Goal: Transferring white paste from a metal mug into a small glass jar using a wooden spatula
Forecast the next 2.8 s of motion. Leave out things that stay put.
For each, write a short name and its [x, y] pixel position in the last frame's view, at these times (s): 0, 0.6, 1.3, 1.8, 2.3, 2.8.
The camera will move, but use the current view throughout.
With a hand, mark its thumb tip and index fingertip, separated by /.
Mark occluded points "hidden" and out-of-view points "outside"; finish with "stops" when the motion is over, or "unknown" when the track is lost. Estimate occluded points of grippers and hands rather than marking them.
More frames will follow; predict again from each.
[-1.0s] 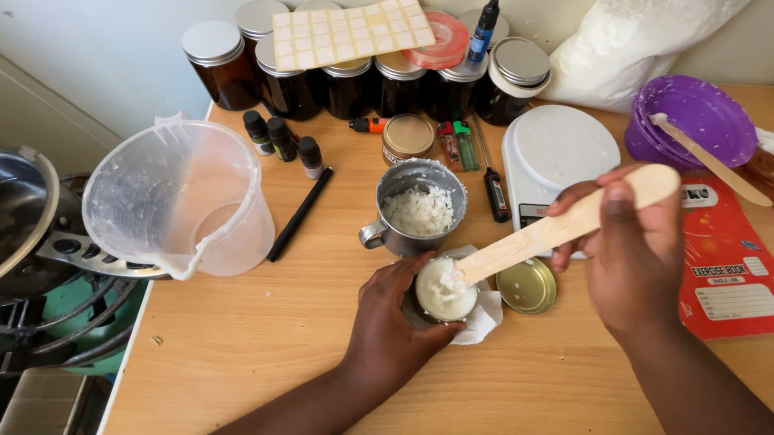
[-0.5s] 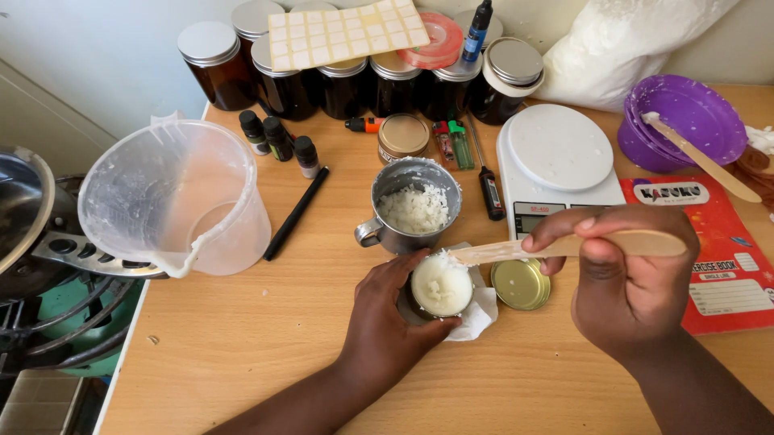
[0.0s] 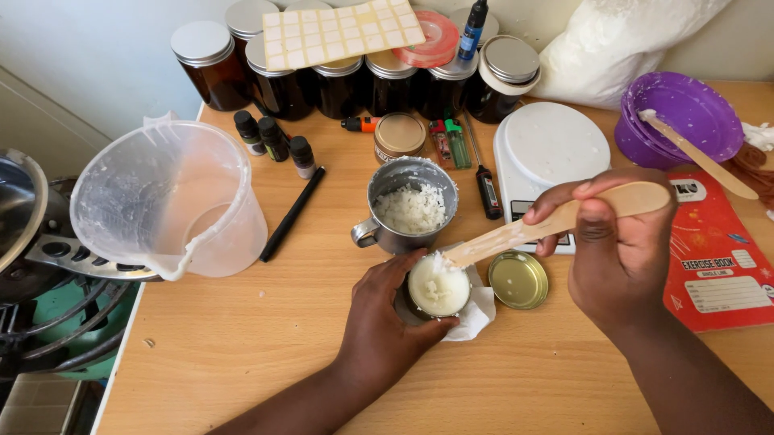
wooden spatula: [556, 222] [545, 234] [510, 231] [519, 185] [506, 201] hidden
left hand: [455, 327]/[425, 254] [455, 327]/[424, 254] [455, 327]/[425, 253] [455, 327]/[423, 255] [472, 301]/[393, 241] [440, 147]/[412, 89]
right hand: [593, 204]/[591, 195] [573, 213]/[569, 203] [546, 197]/[552, 195] [590, 169]/[570, 168] [553, 219]/[557, 186] [658, 161]/[702, 140]

